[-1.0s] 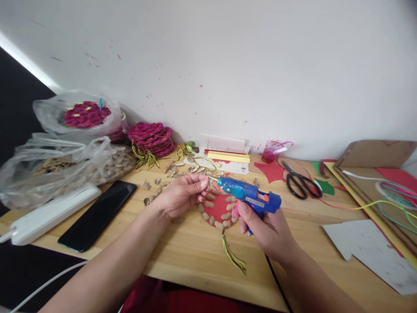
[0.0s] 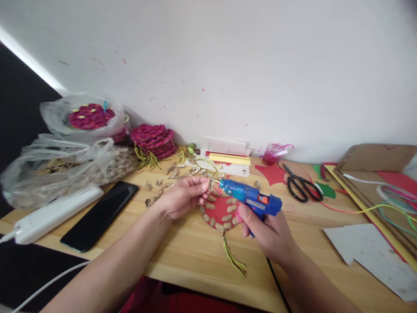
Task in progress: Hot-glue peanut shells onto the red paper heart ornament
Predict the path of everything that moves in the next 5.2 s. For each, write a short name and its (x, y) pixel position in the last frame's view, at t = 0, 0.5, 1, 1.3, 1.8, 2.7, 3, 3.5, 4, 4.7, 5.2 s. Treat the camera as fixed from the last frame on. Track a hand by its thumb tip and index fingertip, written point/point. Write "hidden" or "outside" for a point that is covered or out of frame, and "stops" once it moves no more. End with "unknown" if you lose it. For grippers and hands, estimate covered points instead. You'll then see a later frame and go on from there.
peanut shell: (210, 184) (211, 185) (211, 184) (210, 183) (205, 178) (205, 178) (205, 178) (205, 178) (204, 177) (205, 178) (201, 175)
left hand: (211, 186)/(207, 191) (211, 187)/(208, 191) (211, 186)/(209, 189) (209, 186)/(206, 190) (205, 180)/(200, 183) (205, 180)/(201, 184) (205, 181)/(201, 185) (205, 181)/(199, 185) (205, 178)/(201, 182) (205, 179)/(201, 183) (203, 178)/(197, 183)
right hand: (239, 203)/(241, 219) (238, 206)/(242, 223) (239, 203)/(242, 221) (239, 201)/(240, 216) (236, 207)/(238, 222) (234, 211)/(237, 225) (234, 210)/(236, 223) (235, 207)/(239, 222) (240, 207)/(236, 219) (237, 210)/(239, 225) (235, 206)/(237, 219)

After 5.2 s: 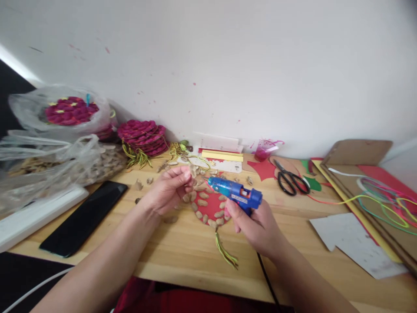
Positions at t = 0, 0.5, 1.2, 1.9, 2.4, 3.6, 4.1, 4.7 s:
blue hot glue gun: (237, 194) (237, 192) (226, 212) (222, 220) (221, 220) (239, 196) (233, 198) (228, 195)
peanut shell: (193, 172) (222, 234) (206, 249) (200, 241) (201, 231) (189, 198) (185, 199) (197, 216)
left hand: (195, 175)/(190, 180) (216, 225)/(225, 228) (209, 235)/(209, 251) (200, 238)/(201, 242) (215, 217)/(215, 204) (189, 203)/(183, 204) (188, 205)/(183, 205) (197, 217)/(195, 216)
right hand: (228, 202)/(229, 214) (225, 200)/(223, 197) (221, 223)/(219, 231) (223, 226)/(219, 243) (222, 223)/(220, 242) (245, 199)/(230, 214) (232, 203)/(228, 217) (216, 218)/(222, 211)

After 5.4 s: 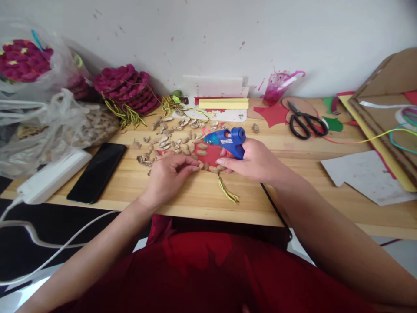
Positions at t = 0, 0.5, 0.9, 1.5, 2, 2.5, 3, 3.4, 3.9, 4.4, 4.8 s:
blue hot glue gun: (228, 141) (228, 142) (228, 141) (229, 139) (240, 128) (240, 128) (231, 137) stops
peanut shell: (201, 165) (203, 167) (206, 169) (194, 156) (198, 152) hidden hidden hidden hidden hidden (206, 159)
left hand: (198, 165)/(199, 165) (199, 166)/(201, 166) (203, 169)/(204, 168) (194, 158)/(192, 157) (197, 152)/(196, 152) (201, 155)/(205, 157) (203, 156)/(204, 161) (205, 157)/(205, 159) (206, 158)/(205, 160) (206, 161)/(206, 160) (196, 154)/(198, 153)
right hand: (218, 161)/(224, 159) (217, 161)/(224, 158) (217, 161)/(224, 159) (217, 156)/(226, 161) (224, 137)/(226, 147) (227, 146)/(230, 139) (220, 156)/(223, 140) stops

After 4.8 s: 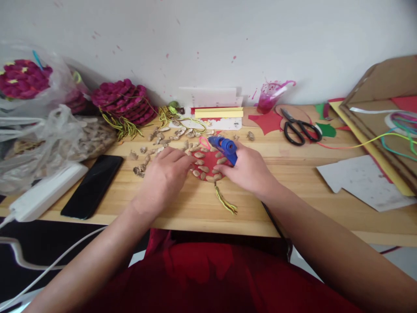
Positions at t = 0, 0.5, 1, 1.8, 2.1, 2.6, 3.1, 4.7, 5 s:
blue hot glue gun: (225, 147) (225, 147) (224, 147) (224, 149) (224, 149) (223, 149) (228, 145) (246, 124) (256, 114)
left hand: (192, 164)/(195, 163) (202, 167)/(206, 167) (202, 167)/(206, 167) (193, 179)/(209, 169) (194, 182)/(208, 170) (196, 180)/(208, 169) (197, 181)/(209, 171) (205, 183)/(216, 171) (265, 164)/(253, 153)
right hand: (217, 167)/(219, 151) (217, 166)/(218, 151) (217, 167)/(219, 153) (217, 165)/(219, 151) (217, 165)/(220, 151) (218, 166)/(219, 150) (217, 155)/(221, 153) (244, 124)/(224, 137) (267, 108)/(230, 128)

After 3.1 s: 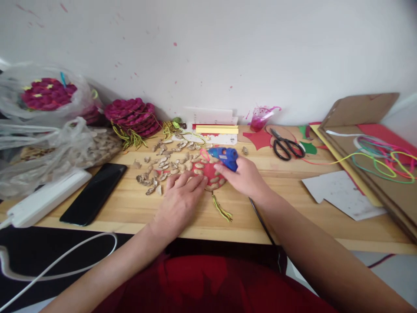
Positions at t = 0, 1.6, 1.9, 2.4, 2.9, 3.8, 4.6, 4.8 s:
blue hot glue gun: (225, 157) (240, 141) (249, 134) (243, 142) (254, 147) (255, 149) (261, 153) (261, 152)
stack of cardboard and colored paper with cords: (369, 160) (369, 160) (369, 160) (369, 160) (416, 180) (410, 178) outside outside
left hand: (197, 189)/(208, 180) (203, 192)/(214, 181) (256, 175)/(246, 165) (251, 175)/(246, 169) (261, 185)/(251, 178) (263, 189)/(254, 180) (265, 194)/(259, 185) (266, 194)/(258, 184)
right hand: (215, 166)/(219, 164) (238, 141)/(222, 151) (256, 129)/(227, 144) (235, 166)/(239, 170) (404, 214)/outside (393, 202)/(396, 190) outside outside

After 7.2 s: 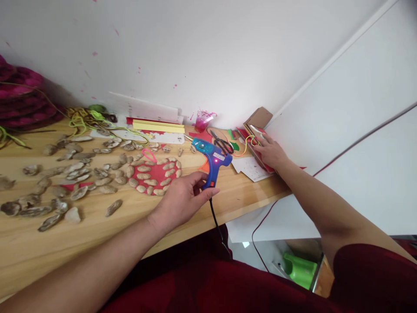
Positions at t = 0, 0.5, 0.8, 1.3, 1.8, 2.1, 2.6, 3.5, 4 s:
left hand: (218, 188)/(211, 185) (218, 190)/(211, 185) (218, 190)/(211, 186) (219, 190)/(211, 186) (220, 191)/(212, 187) (221, 192)/(213, 190) stops
right hand: (259, 150)/(250, 147) (262, 149)/(256, 144) (258, 157)/(264, 140) (281, 152)/(282, 145) (283, 154)/(282, 148) (266, 162)/(267, 155) (252, 155)/(255, 152) (260, 159)/(254, 148) (263, 155)/(261, 148)

